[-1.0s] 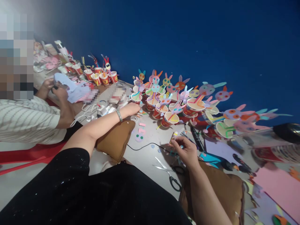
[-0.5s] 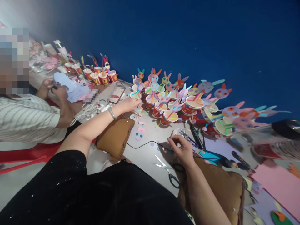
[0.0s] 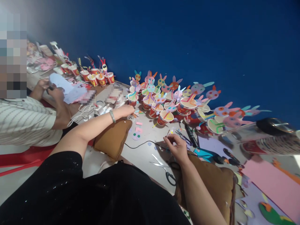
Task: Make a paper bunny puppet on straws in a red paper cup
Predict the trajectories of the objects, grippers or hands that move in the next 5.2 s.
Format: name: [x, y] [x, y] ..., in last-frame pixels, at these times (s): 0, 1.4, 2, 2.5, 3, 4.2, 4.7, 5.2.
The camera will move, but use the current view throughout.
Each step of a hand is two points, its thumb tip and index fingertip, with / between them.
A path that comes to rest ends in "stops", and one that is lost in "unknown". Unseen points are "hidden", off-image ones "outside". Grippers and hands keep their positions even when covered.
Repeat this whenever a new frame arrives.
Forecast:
bunch of short orange straws: [134, 115] [165, 130] [164, 132] [163, 133] [163, 134] [163, 135] [163, 131] [161, 128]
left hand: [130, 113]/[130, 115] [171, 127]/[168, 129] [168, 125]/[168, 130] [167, 126]/[165, 129] [168, 131]/[167, 133] [170, 131]/[165, 134] [170, 132]/[163, 133] [170, 126]/[166, 134]
right hand: [164, 138]/[166, 140] [166, 134]/[170, 139] [164, 134]/[164, 140] [167, 133]/[162, 138] [165, 134]/[163, 142] stops

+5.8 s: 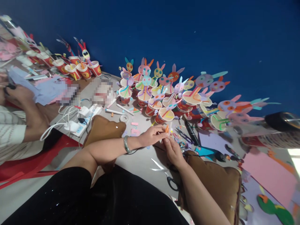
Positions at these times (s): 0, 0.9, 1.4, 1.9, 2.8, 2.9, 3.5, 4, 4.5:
bunch of short orange straws: [167, 130] [166, 133] [163, 135] [163, 137] [164, 134] [165, 134] [165, 136] [164, 133] [165, 136]
left hand: [172, 134]/[168, 139] [173, 138]/[169, 141] [171, 133]/[170, 137] [170, 138]/[168, 140] [170, 138]/[167, 140] [170, 140]/[169, 140] [171, 143]/[160, 144] [169, 138]/[161, 139] [172, 142]/[164, 143]
right hand: [165, 138]/[163, 145] [163, 140]/[164, 149] [179, 138]/[178, 130] [279, 149]/[270, 142] [182, 162]/[183, 141] [181, 159]/[190, 137] [170, 135]/[160, 129] [165, 130]/[160, 128] [166, 135]/[163, 133]

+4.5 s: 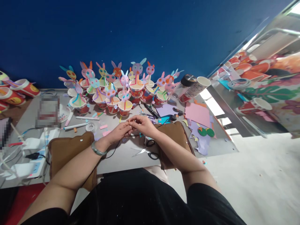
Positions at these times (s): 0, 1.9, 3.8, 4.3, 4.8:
right hand: [129, 122]/[128, 122] [219, 130]/[220, 128] unknown

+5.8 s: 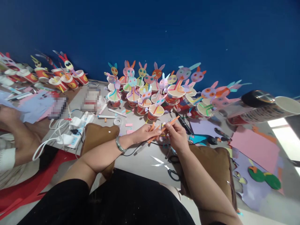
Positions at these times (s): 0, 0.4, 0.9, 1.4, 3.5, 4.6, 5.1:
bunch of short orange straws: [152, 128] [152, 129] [150, 128] [151, 131] [153, 141] [152, 135] [152, 133]
long orange straw: [164, 128] [173, 128] [170, 125] [163, 140] [236, 173] hidden hidden
left hand: [164, 130]/[159, 139] [164, 143]/[159, 140] [163, 140]/[158, 138] [163, 144]/[160, 143] [156, 161]/[154, 153] [162, 152]/[161, 146] [162, 148]/[163, 143]
right hand: [166, 123]/[165, 128] [178, 119]/[176, 125] [176, 121]/[181, 115] [163, 141]/[159, 140] [250, 146]/[255, 150] unknown

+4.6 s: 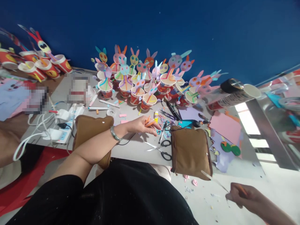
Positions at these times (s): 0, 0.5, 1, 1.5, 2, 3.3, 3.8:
bunch of short orange straws: [149, 122] [149, 120] [149, 119] [145, 127] [145, 126] [144, 125] [143, 125]
long orange straw: hidden hidden hidden [173, 132] [151, 124] [153, 114] [153, 122]
left hand: [159, 136]/[157, 131] [159, 133]/[159, 129] [159, 127]/[159, 127] [158, 118]/[157, 123] [157, 118]/[159, 123] [156, 114]/[156, 118] [155, 115]/[156, 119]

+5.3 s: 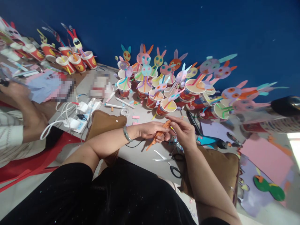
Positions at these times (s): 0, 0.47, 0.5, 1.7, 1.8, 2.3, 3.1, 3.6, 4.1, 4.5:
bunch of short orange straws: [158, 134] [158, 135] [158, 135] [163, 136] [162, 136] [165, 132] [163, 135] [164, 136] [167, 137] [161, 136]
long orange straw: [158, 134] [157, 136] [157, 136] [162, 138] [161, 137] [161, 135] [163, 137] [162, 139] [163, 139] [162, 135]
left hand: [171, 131]/[172, 135] [170, 131]/[174, 136] [170, 131]/[173, 136] [169, 133]/[168, 131] [168, 131]/[168, 128] [170, 120]/[170, 120] [172, 127]/[169, 132] [171, 130]/[169, 134] [168, 129]/[168, 126] [172, 128]/[169, 133]
right hand: [170, 122]/[168, 117] [168, 124]/[169, 117] [168, 124]/[168, 118] [170, 129]/[170, 129] [170, 127]/[170, 128] [175, 123]/[176, 125] [172, 123]/[172, 125] [169, 124]/[172, 126] [173, 125]/[174, 126] [169, 124]/[171, 126]

